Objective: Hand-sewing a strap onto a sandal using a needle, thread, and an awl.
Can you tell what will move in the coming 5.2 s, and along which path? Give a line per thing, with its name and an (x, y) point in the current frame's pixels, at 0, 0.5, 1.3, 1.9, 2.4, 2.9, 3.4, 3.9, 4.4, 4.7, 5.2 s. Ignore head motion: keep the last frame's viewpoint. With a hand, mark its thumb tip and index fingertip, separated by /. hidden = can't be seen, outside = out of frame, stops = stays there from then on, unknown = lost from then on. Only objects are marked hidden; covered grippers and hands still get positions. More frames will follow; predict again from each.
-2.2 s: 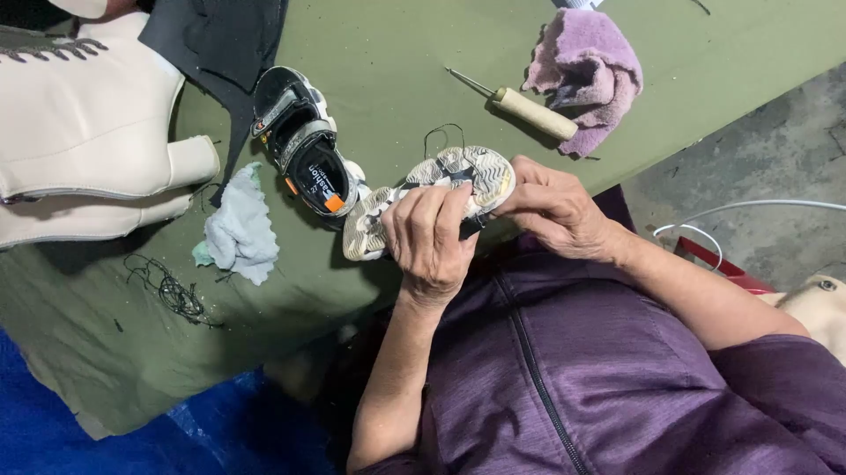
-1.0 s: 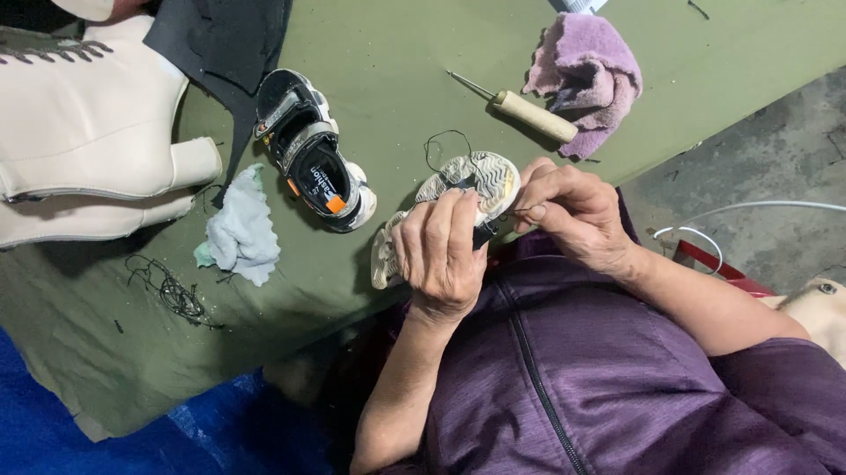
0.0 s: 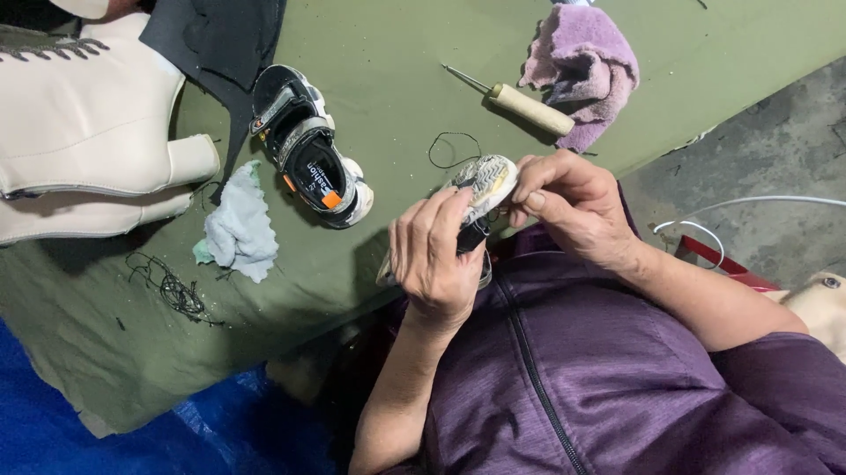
black child's sandal with white sole: (456, 218) (458, 218) (452, 200) (452, 207) (453, 204) (446, 201) (443, 202) (446, 204) (449, 202) (453, 201) (456, 199)
needle with black thread: (510, 206) (501, 168) (489, 157) (485, 151) (476, 155) (476, 160) (480, 152) (478, 147) (483, 158) (485, 164) (491, 168)
left hand: (474, 200)/(466, 188) (478, 193)/(453, 163) (468, 161)/(444, 136) (472, 163)/(452, 145) (466, 157)/(447, 145) (454, 155)/(430, 139) (457, 158)/(434, 141) (460, 158)/(439, 142) (472, 163)/(452, 145) stops
right hand: (525, 200)/(518, 202) (512, 168)/(504, 164) (499, 149)/(499, 146) (500, 148)/(502, 140) (486, 153)/(484, 147) (493, 156)/(486, 161) (493, 149)/(486, 151) (488, 144)/(483, 136) (494, 135)/(495, 130) (492, 150)/(501, 151) (495, 164)/(502, 159)

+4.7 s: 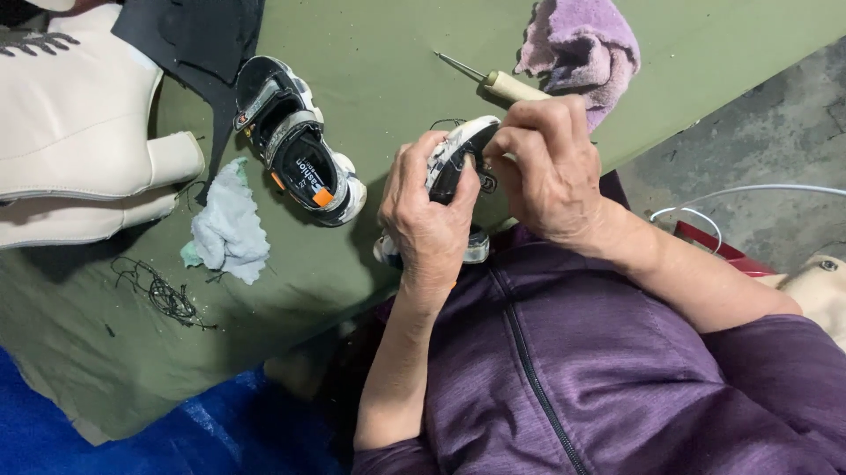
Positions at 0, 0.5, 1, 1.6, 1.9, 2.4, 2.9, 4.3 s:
needle with black thread: (481, 157) (487, 162) (499, 152) (515, 137) (490, 145) (481, 147) (503, 135) (447, 124)
right hand: (488, 142)/(497, 143) (491, 157)/(499, 151) (519, 151)/(525, 131) (542, 131)/(551, 110) (501, 141)/(504, 142) (488, 154)/(495, 147) (509, 131)/(518, 132) (478, 186)/(469, 173)

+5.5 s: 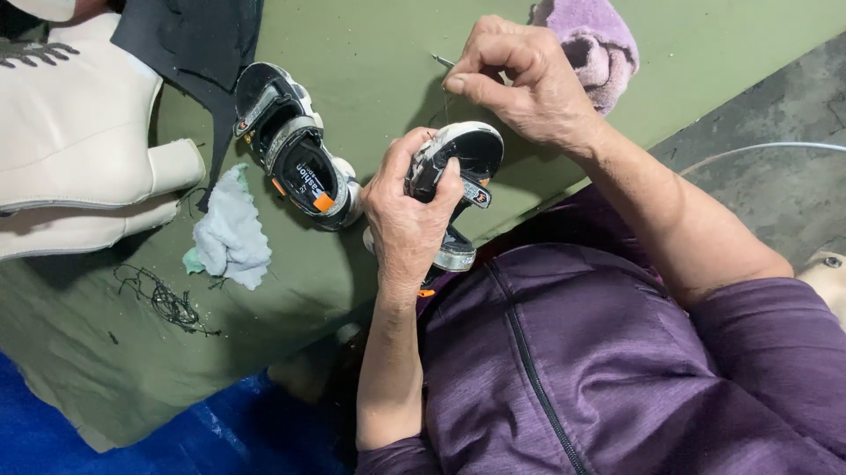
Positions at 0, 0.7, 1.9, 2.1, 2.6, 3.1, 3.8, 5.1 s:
left hand: (448, 161)/(432, 138) (444, 168)/(434, 138) (434, 150)/(420, 125) (437, 151)/(426, 125) (433, 149)/(422, 124) (442, 151)/(429, 126) stops
right hand: (444, 81)/(459, 87) (446, 75)/(460, 81) (473, 141)/(480, 142) (475, 151)/(457, 139) (485, 147)/(491, 129) (470, 134)/(474, 129) (477, 136)/(481, 133) (472, 129)/(476, 127)

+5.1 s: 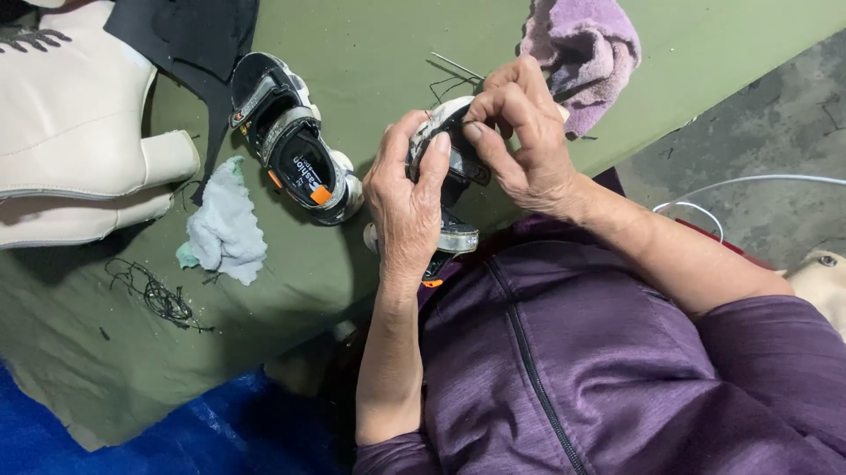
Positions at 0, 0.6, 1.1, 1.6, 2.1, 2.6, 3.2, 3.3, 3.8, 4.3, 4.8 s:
needle with black thread: (447, 90) (448, 91) (448, 90) (450, 92) (452, 90) (452, 92) (459, 91) (457, 88) (455, 87) (480, 115) (452, 112)
left hand: (438, 140)/(429, 117) (440, 142)/(428, 119) (447, 163)/(427, 119) (448, 153)/(434, 121) (449, 149)/(436, 114) (453, 149)/(443, 115) (453, 151)/(446, 117) (454, 149)/(440, 115) (451, 148)/(438, 114) (434, 145)/(411, 114) (439, 150)/(416, 116)
right hand: (472, 120)/(475, 119) (465, 131)/(472, 123) (476, 114)/(473, 111) (479, 115)/(481, 125) (483, 112)/(473, 112) (490, 102)/(482, 107) (488, 90)/(490, 101) (488, 92)/(489, 103) (482, 87)/(480, 99) (502, 106)/(500, 102) (468, 114)/(471, 119)

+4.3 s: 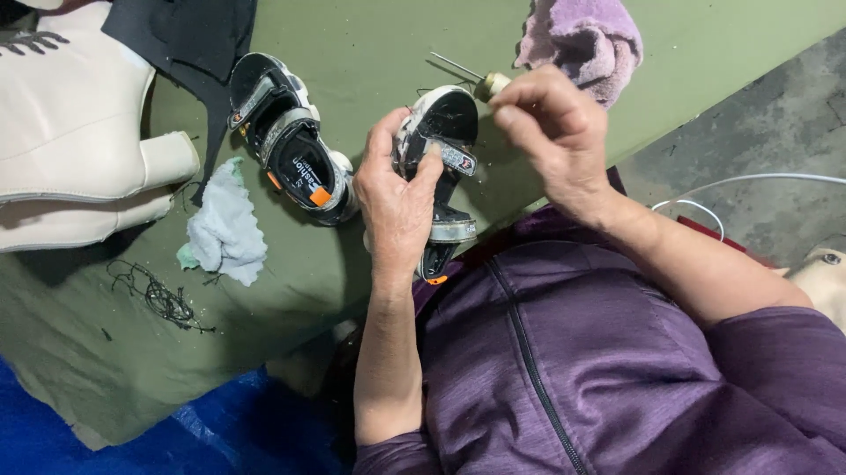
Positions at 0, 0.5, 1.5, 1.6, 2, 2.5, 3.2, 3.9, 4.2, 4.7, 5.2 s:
black child's sandal with white sole: (434, 182) (436, 184) (440, 227) (438, 235) (444, 243) (442, 243) (432, 237) (408, 222) (415, 220) (434, 244) (437, 248)
needle with black thread: (478, 116) (450, 113) (446, 105) (444, 108) (451, 115) (448, 113) (446, 116) (442, 131) (442, 134) (443, 135) (452, 139)
left hand: (433, 146)/(409, 115) (438, 151)/(414, 117) (442, 177)/(431, 146) (442, 184)/(427, 150) (452, 196)/(436, 164) (450, 193)/(440, 161) (443, 194)/(423, 161) (440, 206)/(419, 195) (431, 190)/(422, 162) (449, 199)/(432, 167) (456, 207)/(445, 179)
right hand: (500, 107)/(498, 103) (466, 116)/(469, 120) (468, 102)/(471, 112) (466, 109)/(471, 118) (471, 122)/(486, 132) (473, 129)/(485, 139) (472, 163)/(480, 158) (467, 191)/(470, 191) (469, 197)/(475, 196) (472, 157)/(472, 161) (473, 136)/(480, 147)

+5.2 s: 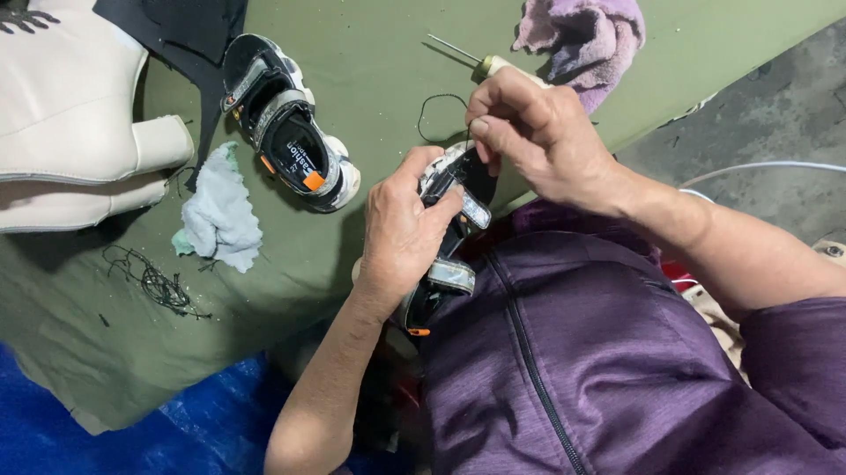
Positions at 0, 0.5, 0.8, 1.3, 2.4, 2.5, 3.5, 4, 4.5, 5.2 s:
black child's sandal with white sole: (436, 235) (442, 240) (447, 241) (454, 253) (469, 249) (468, 249) (420, 212) (406, 204) (427, 204) (431, 209)
needle with black thread: (452, 121) (445, 120) (447, 122) (445, 120) (468, 117) (472, 122) (462, 142) (442, 120) (456, 130) (471, 108)
left hand: (456, 193)/(445, 165) (454, 195)/(444, 170) (461, 199)/(450, 169) (469, 205)/(463, 183) (487, 205)/(474, 170) (481, 203)/(468, 170) (432, 175)/(412, 152) (435, 203)/(440, 213) (443, 174)/(427, 150) (452, 163)/(435, 138)
right hand: (473, 118)/(481, 130) (466, 128)/(472, 136) (464, 114)/(469, 122) (455, 113)/(458, 120) (509, 157)/(502, 152) (521, 143)/(518, 141) (494, 172)/(490, 174) (515, 198)/(501, 200) (516, 147)/(505, 167) (498, 90)/(505, 116)

